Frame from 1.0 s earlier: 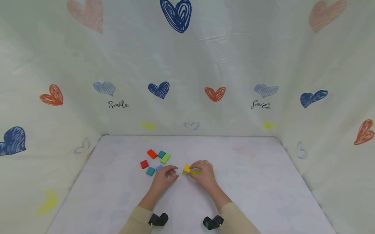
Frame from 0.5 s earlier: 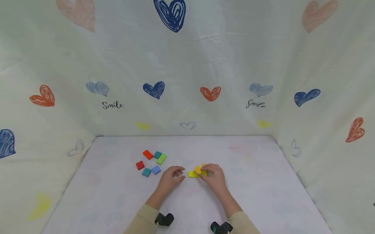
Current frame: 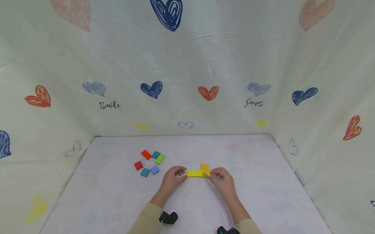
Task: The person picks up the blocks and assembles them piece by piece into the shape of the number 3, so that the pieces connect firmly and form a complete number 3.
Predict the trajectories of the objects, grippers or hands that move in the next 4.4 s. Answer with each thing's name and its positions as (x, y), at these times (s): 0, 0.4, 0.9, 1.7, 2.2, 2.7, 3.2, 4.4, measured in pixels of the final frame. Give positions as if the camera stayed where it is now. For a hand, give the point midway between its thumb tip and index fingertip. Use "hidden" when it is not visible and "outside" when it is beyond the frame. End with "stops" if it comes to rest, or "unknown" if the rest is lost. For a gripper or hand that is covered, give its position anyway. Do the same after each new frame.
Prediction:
yellow-orange square block: (207, 172) (210, 175) (210, 177) (209, 179) (208, 181) stops
right hand: (208, 177) (211, 180) (211, 183) (208, 185) stops

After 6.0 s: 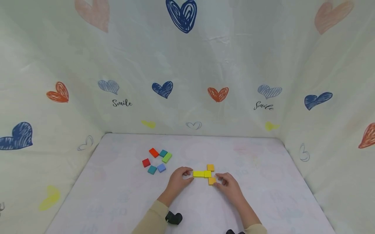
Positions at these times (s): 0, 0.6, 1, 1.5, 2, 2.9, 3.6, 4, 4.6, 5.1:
teal square block: (152, 170) (152, 170) (152, 170) (152, 170) (152, 170) (152, 169) (157, 167) (167, 167) (184, 169) (197, 171)
left hand: (191, 177) (173, 171) (156, 170) (145, 171) (138, 175) (138, 176) (145, 173) (155, 172) (170, 172) (184, 173)
right hand: (213, 181) (196, 167) (178, 167) (160, 171) (151, 172) (149, 171) (155, 169) (165, 169) (182, 172) (196, 175)

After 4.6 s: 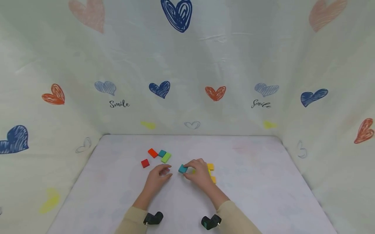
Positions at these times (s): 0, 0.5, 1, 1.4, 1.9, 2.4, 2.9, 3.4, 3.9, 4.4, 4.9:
teal square block: (183, 169) (196, 171) (206, 174) (211, 178) (211, 185) (210, 187) (208, 189) stops
left hand: (169, 172) (183, 173) (189, 174) stops
right hand: (181, 172) (195, 174) (205, 178) (210, 182) (210, 190) (209, 192) (206, 194) stops

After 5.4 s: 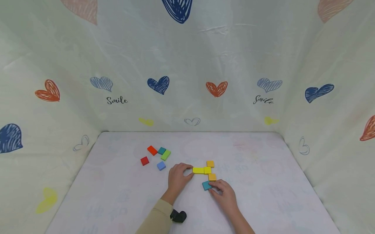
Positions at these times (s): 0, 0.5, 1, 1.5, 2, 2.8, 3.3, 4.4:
left hand: (191, 172) (191, 172) (191, 172) (185, 172) (170, 162) (162, 160) (162, 159) (158, 161)
right hand: (207, 189) (207, 189) (207, 189) (209, 185) (197, 171) (184, 167) stops

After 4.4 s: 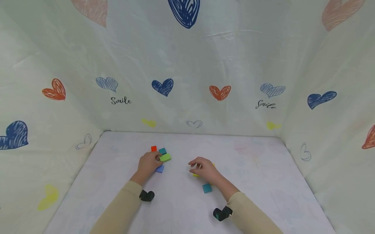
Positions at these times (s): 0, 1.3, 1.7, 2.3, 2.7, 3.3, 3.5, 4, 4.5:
light green rectangular block: (165, 157) (190, 177) (193, 184) (196, 189) stops
left hand: (159, 162) (183, 181) (187, 187) (189, 192) stops
right hand: (187, 169) (208, 181) (211, 184) stops

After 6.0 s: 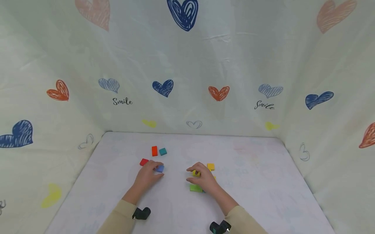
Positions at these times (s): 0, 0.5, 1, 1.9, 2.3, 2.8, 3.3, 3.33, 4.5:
light blue square block: (160, 168) (159, 168) (160, 168) (176, 175) (180, 180) (183, 186) stops
left hand: (160, 172) (160, 170) (160, 172) (175, 178) (181, 184) (183, 190) (183, 190) (183, 190) (180, 189)
right hand: (185, 177) (178, 181) (180, 181) (197, 178) (202, 181) (209, 182) stops

